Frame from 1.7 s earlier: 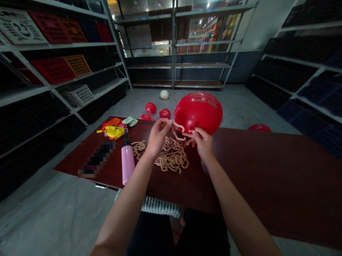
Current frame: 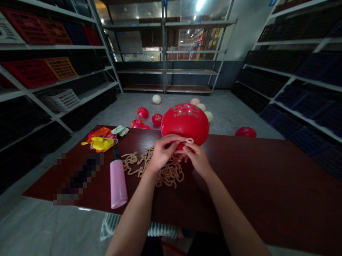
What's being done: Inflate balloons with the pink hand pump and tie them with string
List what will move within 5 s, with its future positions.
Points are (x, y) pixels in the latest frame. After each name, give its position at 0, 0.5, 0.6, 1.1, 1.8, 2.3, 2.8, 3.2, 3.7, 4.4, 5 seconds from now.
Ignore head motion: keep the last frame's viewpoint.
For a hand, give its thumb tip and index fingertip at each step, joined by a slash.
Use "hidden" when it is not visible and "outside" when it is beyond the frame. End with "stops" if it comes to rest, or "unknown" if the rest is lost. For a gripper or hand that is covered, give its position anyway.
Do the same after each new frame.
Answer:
red Hello Kitty balloon: (185, 124) (188, 124) (186, 123) (188, 124) (195, 124) (193, 122) (189, 121) (190, 120) (180, 113) (181, 115) (178, 120)
piece of tan string: (186, 140) (190, 137) (190, 137) (194, 139) (181, 142) (184, 146) (183, 146) (185, 140) (186, 142) (188, 146) (189, 144)
left hand: (180, 141)/(185, 140) (185, 144)/(190, 142) (185, 143)/(189, 142) (186, 145)/(190, 144) (181, 139)/(180, 139) (185, 142)/(186, 143) (180, 139)/(181, 140) (177, 137)/(177, 138) (195, 152)/(201, 151) (184, 144)/(186, 143) (181, 136)/(183, 140)
right hand: (182, 146)/(178, 144) (185, 144)/(182, 146) (186, 143)/(181, 144) (193, 142)/(186, 140) (179, 151)/(175, 145) (180, 148)/(179, 144) (183, 147)/(180, 147) (194, 141)/(196, 149) (201, 135)/(200, 143) (192, 135)/(192, 145) (191, 145)/(189, 143)

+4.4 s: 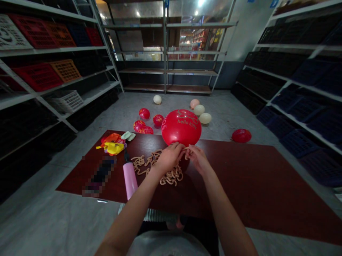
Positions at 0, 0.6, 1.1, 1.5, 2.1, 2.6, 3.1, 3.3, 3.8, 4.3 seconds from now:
red Hello Kitty balloon: (181, 127) (178, 131) (178, 132) (180, 134) (185, 135) (187, 139) (184, 138) (185, 139) (184, 137) (185, 135)
piece of tan string: (186, 153) (187, 151) (184, 145) (186, 151) (190, 162) (185, 156) (178, 151) (175, 149) (183, 141) (185, 144)
left hand: (184, 152)/(185, 150) (181, 146)/(183, 148) (183, 149)/(184, 148) (186, 161)/(189, 159) (186, 157)/(192, 155) (186, 149)/(190, 146) (181, 145)/(179, 144) (176, 141)/(174, 150) (186, 150)/(189, 147) (187, 150)/(187, 146)
right hand: (189, 145)/(189, 153) (189, 152)/(187, 150) (185, 146)/(182, 143) (188, 149)/(186, 145) (187, 151)/(185, 146) (183, 155)/(182, 153) (180, 153)/(179, 155) (180, 153)/(179, 155) (188, 148)/(186, 149) (190, 149)/(187, 149)

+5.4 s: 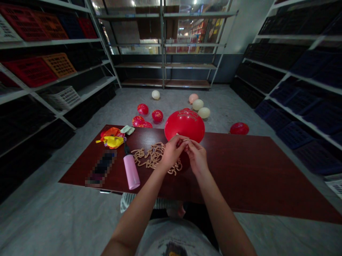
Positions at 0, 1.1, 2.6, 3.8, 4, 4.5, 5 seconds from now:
red Hello Kitty balloon: (184, 127) (187, 126) (172, 116) stops
piece of tan string: (183, 138) (172, 138) (174, 138) hidden hidden hidden hidden
pink hand pump: (131, 170) (131, 170) (131, 170) (131, 170) (131, 170) (124, 180) (112, 179)
left hand: (187, 142)/(188, 140) (165, 131)/(167, 138) (167, 134)/(169, 139) (168, 131)/(166, 122) (152, 136)/(149, 127) (132, 159)/(123, 151) (132, 153)/(123, 145)
right hand: (187, 141)/(186, 140) (178, 144)/(176, 147) (182, 141)/(180, 139) (186, 144)/(184, 143) (184, 146)/(182, 146) (151, 161)/(149, 158) (133, 161)/(133, 155)

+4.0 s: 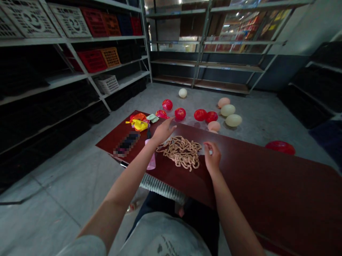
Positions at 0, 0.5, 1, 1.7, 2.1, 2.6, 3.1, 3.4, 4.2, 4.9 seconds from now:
pink hand pump: (150, 155) (144, 157) (136, 150) (172, 145) (175, 144) (179, 143) (203, 142) (207, 139) (204, 141) (197, 151)
pale green balloon: (152, 117) (152, 117) (152, 117) (152, 117) (152, 117) (171, 126) (195, 126) (200, 129) (188, 129) (166, 122)
left hand: (175, 127)/(174, 118) (152, 144)/(146, 135) (154, 137)/(148, 128) (151, 120)/(151, 115) (150, 119)/(150, 120) (170, 115)/(168, 126) (186, 118)/(191, 125) (191, 125)/(193, 127) (193, 127)/(194, 129) (172, 118)/(172, 119)
right hand: (206, 145)/(203, 144) (170, 149)/(168, 147) (154, 144)/(154, 139) (183, 140)/(177, 142) (185, 139)/(180, 136) (189, 137)/(182, 134) (211, 139)/(201, 135) (213, 138)/(205, 134) (210, 140)/(200, 132) (197, 149)/(191, 147)

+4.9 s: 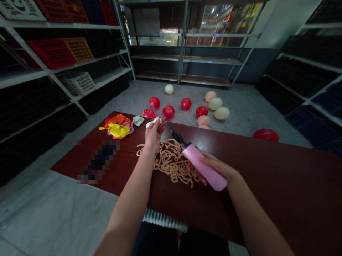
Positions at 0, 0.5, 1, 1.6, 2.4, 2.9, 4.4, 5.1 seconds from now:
pink hand pump: (203, 166) (203, 164) (202, 163) (194, 167) (213, 167) (201, 153) (193, 148) (206, 150)
pale green balloon: (153, 123) (165, 123) (171, 122) (158, 132) (123, 124) (117, 125) (129, 129) (112, 130)
left hand: (159, 118)/(160, 119) (170, 120)/(173, 122) (177, 123)/(181, 125) (171, 121)/(178, 124) (140, 115)/(149, 119) (137, 117)/(143, 130) (151, 122)/(155, 133) (138, 118)/(142, 132)
right hand: (198, 159)/(189, 154) (198, 157)/(189, 152) (198, 151)/(189, 157) (188, 159)/(181, 155) (206, 172)/(199, 156) (198, 156)/(204, 151) (193, 151)/(197, 145) (204, 152)/(209, 146)

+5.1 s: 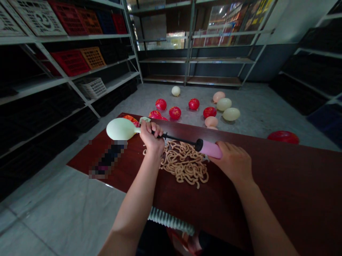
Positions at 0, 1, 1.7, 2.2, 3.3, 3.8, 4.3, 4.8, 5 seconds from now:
pink hand pump: (213, 150) (200, 150) (222, 146) (217, 148) (219, 144) (209, 149) (199, 147) (213, 146) (213, 147)
pale green balloon: (121, 129) (140, 130) (123, 132) (140, 134) (123, 136) (129, 134) (136, 132) (116, 134) (116, 133)
left hand: (144, 118)/(148, 131) (162, 123)/(166, 135) (145, 121)/(151, 124) (162, 127)/(165, 135) (146, 122)/(148, 132) (156, 122)/(163, 138) (158, 122)/(167, 137) (142, 121)/(145, 131) (142, 120)/(146, 131)
right hand: (210, 153)/(216, 147) (199, 153)/(205, 148) (222, 146)/(226, 139) (223, 147)/(222, 139) (223, 147)/(225, 136) (211, 151)/(211, 144) (204, 151)/(204, 140) (221, 149)/(220, 138) (217, 147)/(219, 139)

